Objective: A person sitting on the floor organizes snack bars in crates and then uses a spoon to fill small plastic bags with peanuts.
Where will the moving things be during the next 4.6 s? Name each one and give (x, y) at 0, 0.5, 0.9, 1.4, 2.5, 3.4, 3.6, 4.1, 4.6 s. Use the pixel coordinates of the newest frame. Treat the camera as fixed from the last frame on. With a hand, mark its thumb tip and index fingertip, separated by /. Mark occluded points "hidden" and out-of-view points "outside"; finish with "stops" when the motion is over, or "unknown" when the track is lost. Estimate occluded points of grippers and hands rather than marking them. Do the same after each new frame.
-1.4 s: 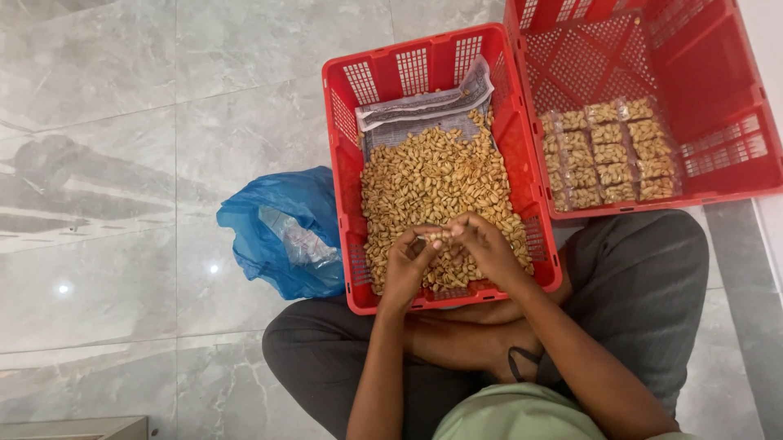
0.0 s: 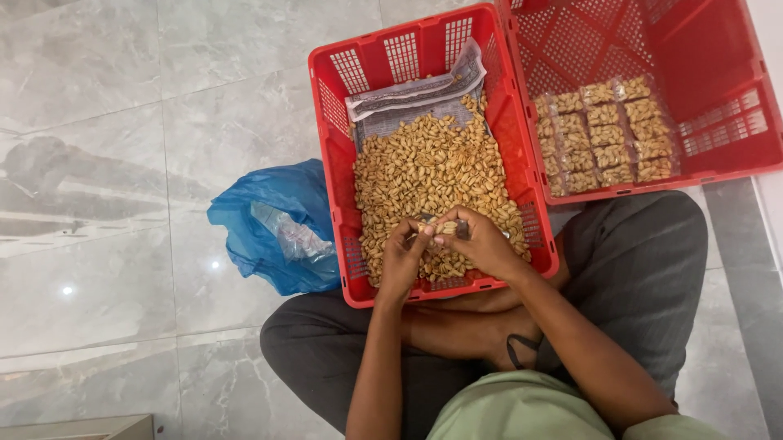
left hand: (429, 229)/(430, 235) (427, 238)/(436, 217) (433, 230)/(426, 228) (431, 228)/(431, 227) (434, 228)/(431, 227) (435, 231)/(432, 229) (437, 231)/(433, 230) (429, 224)/(431, 230) (429, 237)/(440, 225)
right hand: (440, 241)/(441, 227) (443, 228)/(446, 198) (440, 233)/(439, 218) (443, 218)/(440, 214) (446, 222)/(442, 219) (439, 230)/(439, 220) (442, 229)/(443, 224) (442, 222)/(438, 220) (448, 217)/(445, 197)

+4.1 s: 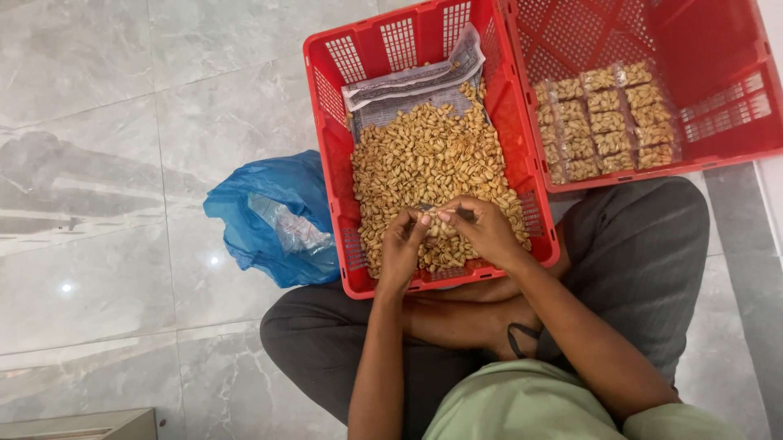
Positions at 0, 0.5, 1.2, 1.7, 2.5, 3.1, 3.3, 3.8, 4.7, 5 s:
left hand: (428, 216)/(430, 221) (428, 228)/(439, 216) (436, 221)/(434, 218) (429, 223)/(437, 208) (440, 221)/(434, 215) (433, 220)/(435, 211) (428, 224)/(434, 204) (435, 219)/(432, 215) (427, 215)/(426, 211) (426, 225)/(435, 215)
right hand: (441, 213)/(437, 212) (447, 209)/(444, 188) (441, 218)/(442, 213) (443, 214)/(447, 183) (440, 219)/(453, 217) (457, 197)/(445, 191) (445, 215)/(446, 187) (442, 219)/(440, 211) (449, 204)/(442, 200) (447, 212)/(446, 193)

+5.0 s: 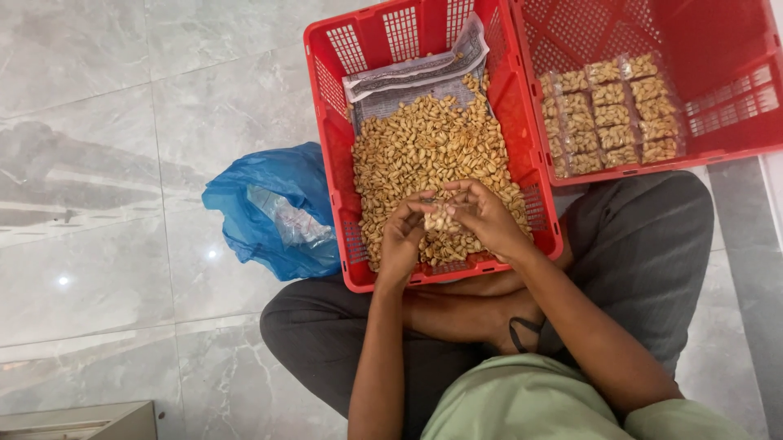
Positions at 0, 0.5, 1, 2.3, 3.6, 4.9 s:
right hand: (448, 207)/(447, 187) (441, 216)/(442, 203) (440, 222)/(441, 203) (443, 218)/(442, 214) (442, 225)/(444, 216) (443, 217)/(443, 211)

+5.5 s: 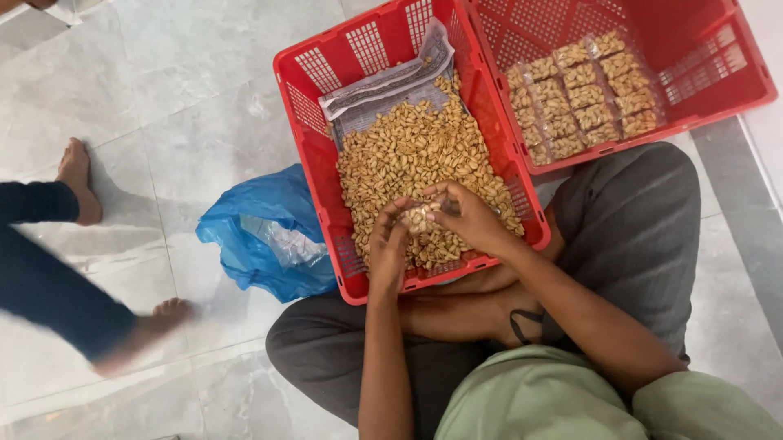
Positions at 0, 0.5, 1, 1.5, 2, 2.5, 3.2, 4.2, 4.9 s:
left hand: (408, 221)/(407, 201) (418, 217)/(418, 220) (407, 226)/(410, 201) (421, 221)/(416, 219) (420, 229)/(423, 218) (420, 221)/(415, 217) (416, 218)/(417, 214) (414, 221)/(410, 214) (421, 220)/(417, 217)
right hand: (429, 216)/(427, 193) (428, 219)/(428, 215) (430, 211)/(426, 184) (426, 222)/(424, 214) (429, 205)/(427, 190) (420, 221)/(421, 210) (425, 218)/(426, 212) (423, 223)/(419, 181) (423, 208)/(422, 202)

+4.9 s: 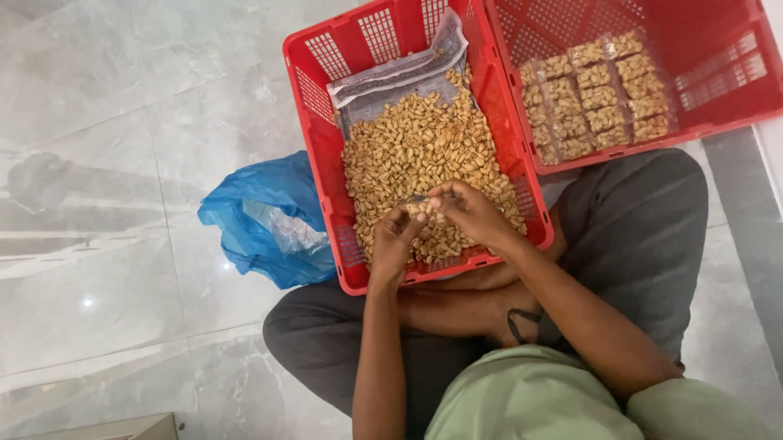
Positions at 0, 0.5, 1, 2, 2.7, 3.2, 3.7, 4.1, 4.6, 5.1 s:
small clear packet filled with peanuts: (425, 209) (430, 209) (424, 210) (430, 214) (536, 127) (593, 135) (584, 141) (585, 142) (615, 148) (615, 148)
left hand: (431, 214)/(426, 211) (427, 216)/(425, 206) (434, 213)/(428, 211) (438, 215)/(433, 217) (437, 204)/(437, 199) (434, 205)/(436, 198) (432, 204)/(436, 200) (434, 204)/(437, 198) (434, 204)/(437, 199) (386, 219)/(394, 214)
right hand: (433, 203)/(431, 197) (432, 219)/(432, 193) (443, 206)/(440, 200) (443, 216)/(443, 204) (560, 109)/(548, 88) (604, 119)/(584, 121) (589, 126)/(581, 125) (591, 130)/(584, 125) (597, 57)/(602, 52) (452, 257)/(447, 235)

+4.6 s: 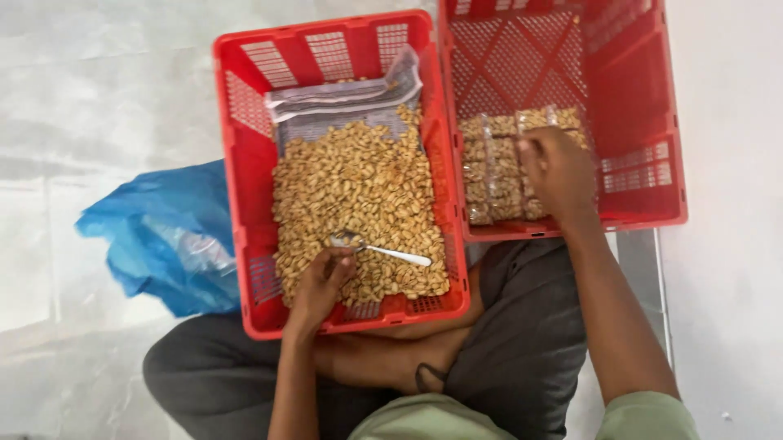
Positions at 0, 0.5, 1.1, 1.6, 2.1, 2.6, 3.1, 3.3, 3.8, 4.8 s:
small empty clear plastic bag: hidden hidden (154, 264) (141, 328) (340, 317) (344, 301) (346, 303) (344, 303) (343, 298) (340, 316)
left hand: (346, 261)/(351, 253) (286, 288)/(295, 283) (189, 275)/(178, 273) (129, 338)/(131, 338) (328, 323)/(335, 312) (336, 322)/(332, 314) (344, 310)/(344, 303) (338, 310)/(339, 303) (345, 319)/(336, 303) (335, 314)/(338, 300)
right hand: (522, 147)/(528, 140) (356, 336)/(355, 307) (351, 345)/(344, 322) (360, 330)/(350, 312) (354, 310)/(346, 303) (355, 312)/(359, 309) (345, 325)/(355, 321) (347, 320)/(355, 317) (349, 317)/(358, 318) (346, 327)/(345, 313)

